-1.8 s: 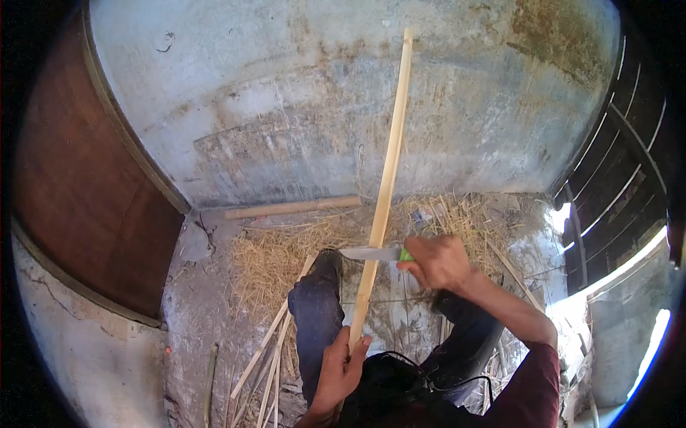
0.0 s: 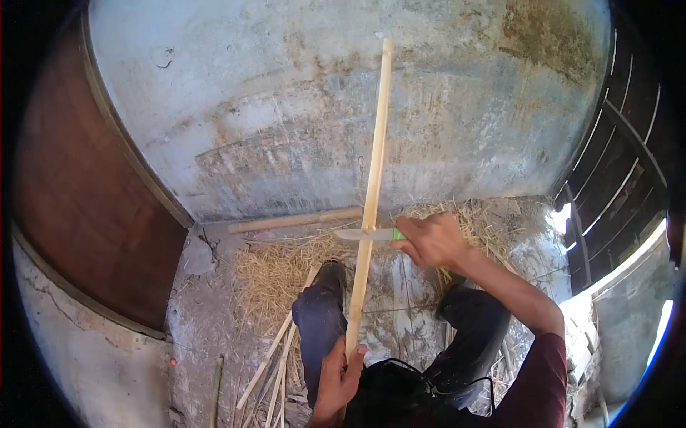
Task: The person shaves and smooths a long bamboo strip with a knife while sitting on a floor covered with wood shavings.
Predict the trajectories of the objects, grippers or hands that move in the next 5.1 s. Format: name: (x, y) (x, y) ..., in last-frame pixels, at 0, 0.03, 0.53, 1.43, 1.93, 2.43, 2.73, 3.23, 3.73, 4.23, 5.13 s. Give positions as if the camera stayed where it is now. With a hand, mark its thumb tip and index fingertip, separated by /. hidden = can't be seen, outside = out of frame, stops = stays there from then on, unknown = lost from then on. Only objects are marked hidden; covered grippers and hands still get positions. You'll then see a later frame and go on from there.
long pale bamboo strip: (370, 216) (366, 213) (372, 221) (370, 215) (375, 207) (344, 270) (350, 263) (353, 261) (356, 261) (352, 261) (348, 262)
knife with green handle: (391, 234) (388, 232) (399, 196) (399, 134) (441, 74) (408, 185) (414, 198) (376, 236) (374, 243) (370, 245) (363, 239)
left hand: (363, 346)/(359, 351) (362, 345)/(359, 349) (362, 346)/(359, 352) (358, 344)/(359, 347) (362, 347)/(363, 346) (344, 288)/(343, 306) (351, 277)/(352, 298) (353, 283)/(357, 301) (355, 283)/(359, 301) (353, 282)/(357, 302) (349, 280)/(353, 301)
right hand: (392, 243)/(409, 229) (389, 246)/(407, 232) (391, 214)/(406, 201) (398, 140)/(410, 136) (435, 70)/(440, 83) (407, 190)/(415, 194) (409, 203)/(412, 204) (376, 244)/(380, 239) (375, 252)/(378, 244) (371, 252)/(373, 244) (364, 241)/(366, 235)

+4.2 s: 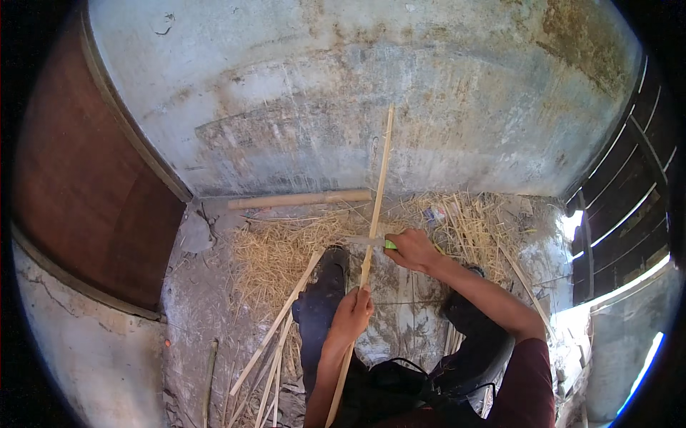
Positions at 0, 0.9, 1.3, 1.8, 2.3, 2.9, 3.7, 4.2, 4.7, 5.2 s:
knife with green handle: (385, 244) (377, 236) (388, 246) (396, 227) (385, 235) (403, 185) (395, 159) (422, 138) (396, 199) (388, 251)
right hand: (386, 252)/(389, 242) (379, 237)/(381, 231) (388, 254)/(391, 245) (396, 233)/(402, 230) (390, 238)/(393, 230) (404, 191)/(411, 190) (396, 164)/(406, 167) (417, 143)/(427, 148) (398, 202)/(405, 201) (391, 257)/(392, 251)

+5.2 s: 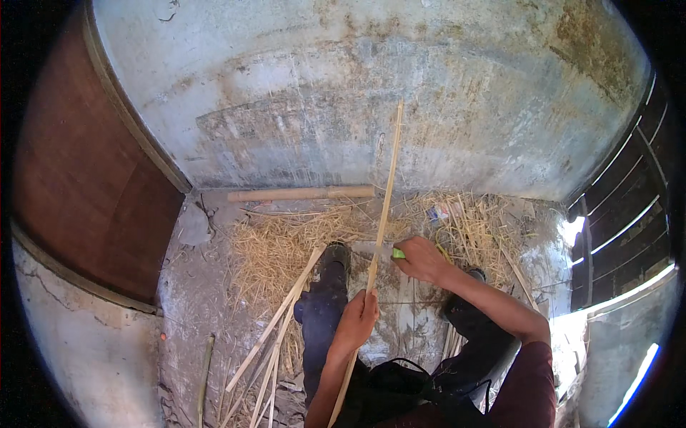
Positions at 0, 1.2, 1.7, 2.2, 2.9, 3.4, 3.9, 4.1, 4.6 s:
long pale bamboo strip: (375, 262) (371, 263) (374, 262) (372, 261) (371, 261) (368, 262) (374, 258) (369, 255) (378, 242)
knife with green handle: (392, 253) (390, 250) (392, 240) (390, 234) (391, 212) (389, 194) (399, 166) (395, 157) (432, 125)
left hand: (372, 291)/(372, 310) (370, 292)/(369, 310) (373, 294)/(370, 308) (373, 294)/(368, 306) (371, 293)/(367, 307) (370, 291)/(368, 307) (372, 295)/(370, 305) (368, 295)/(367, 305) (357, 332)/(352, 336)
right hand: (396, 258)/(396, 252) (399, 254)/(397, 251) (401, 244)/(400, 241) (399, 239)/(396, 235) (397, 218)/(397, 213) (396, 201)/(397, 198) (401, 176)/(403, 173) (400, 166)/(402, 164) (433, 133)/(434, 133)

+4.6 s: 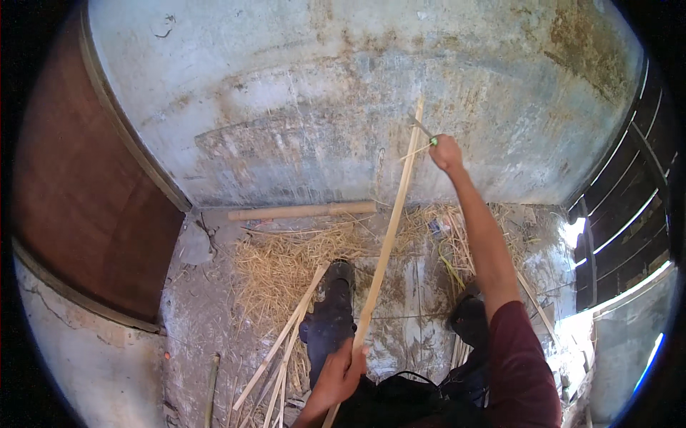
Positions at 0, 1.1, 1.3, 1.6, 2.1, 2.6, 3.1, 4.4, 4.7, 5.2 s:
long pale bamboo strip: (384, 260) (430, 271) (427, 279) (431, 271) (443, 270) (424, 251) (415, 246) (408, 251) stops
knife with green handle: (431, 138) (466, 222) (465, 226) (473, 222) (495, 213) (451, 239) (442, 250) (443, 270) stops
left hand: (367, 350)/(361, 355) (396, 358)/(381, 357) (401, 342)/(381, 333) (442, 280)/(427, 269) (440, 296)/(440, 295) (419, 283)/(426, 284) (407, 265)/(412, 283) (394, 259)/(412, 264) (398, 265)/(412, 273) (400, 266)/(411, 269)
right hand: (432, 146)/(434, 145) (451, 229)/(441, 225) (448, 232)/(440, 231) (453, 227)/(447, 228) (471, 215)/(469, 213) (447, 244)/(453, 228) (441, 256)/(444, 245) (446, 276)/(447, 267) stops

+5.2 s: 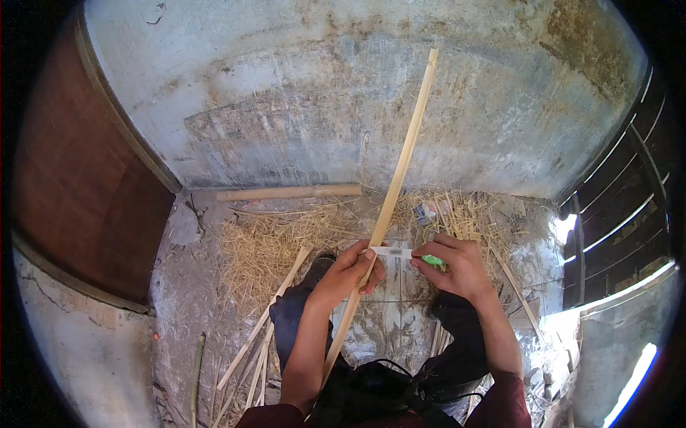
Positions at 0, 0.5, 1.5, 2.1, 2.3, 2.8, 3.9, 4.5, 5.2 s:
knife with green handle: (416, 255) (417, 255) (414, 259) (415, 260) (416, 258) (415, 255) (415, 250) (408, 251) (399, 253)
left hand: (371, 248)/(383, 252) (372, 247)/(374, 259) (374, 251)/(376, 250) (376, 256)/(375, 243) stops
right hand: (419, 263)/(421, 255) (419, 262)/(422, 255) (417, 266)/(421, 260) (417, 266)/(420, 261) (417, 265)/(420, 259) (418, 262)/(420, 257) (417, 257)/(420, 252) (408, 259)/(412, 255) (397, 261)/(399, 255)

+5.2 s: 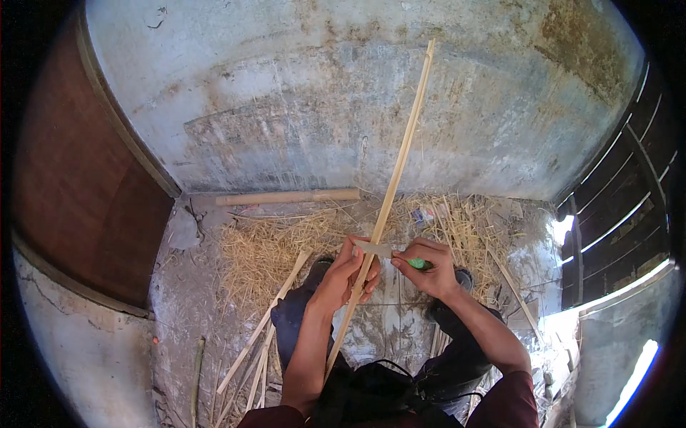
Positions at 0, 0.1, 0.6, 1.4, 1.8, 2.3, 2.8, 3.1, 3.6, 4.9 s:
long pale bamboo strip: (376, 233) (378, 234) (385, 235) (382, 235) (378, 232) (377, 226) (376, 226) (376, 226) (375, 222) (395, 229)
knife with green handle: (398, 255) (396, 256) (394, 259) (392, 257) (388, 253) (391, 244) (395, 239) (394, 241) (398, 233) (426, 195)
left hand: (357, 245)/(371, 243) (356, 244)/(374, 245) (356, 246)/(382, 250) (349, 245)/(385, 264) (349, 241)/(374, 269) (352, 229)/(373, 261) (354, 225)/(378, 256) (354, 228)/(374, 258) (355, 222)/(371, 257) (391, 253)/(382, 273)
right hand: (395, 263)/(398, 257) (395, 263)/(396, 256) (392, 265)/(394, 260) (389, 264)/(392, 258) (385, 260)/(389, 254) (389, 249)/(393, 245) (393, 245)/(397, 242) (391, 248)/(395, 244) (395, 240)/(400, 236) (420, 201)/(423, 199)

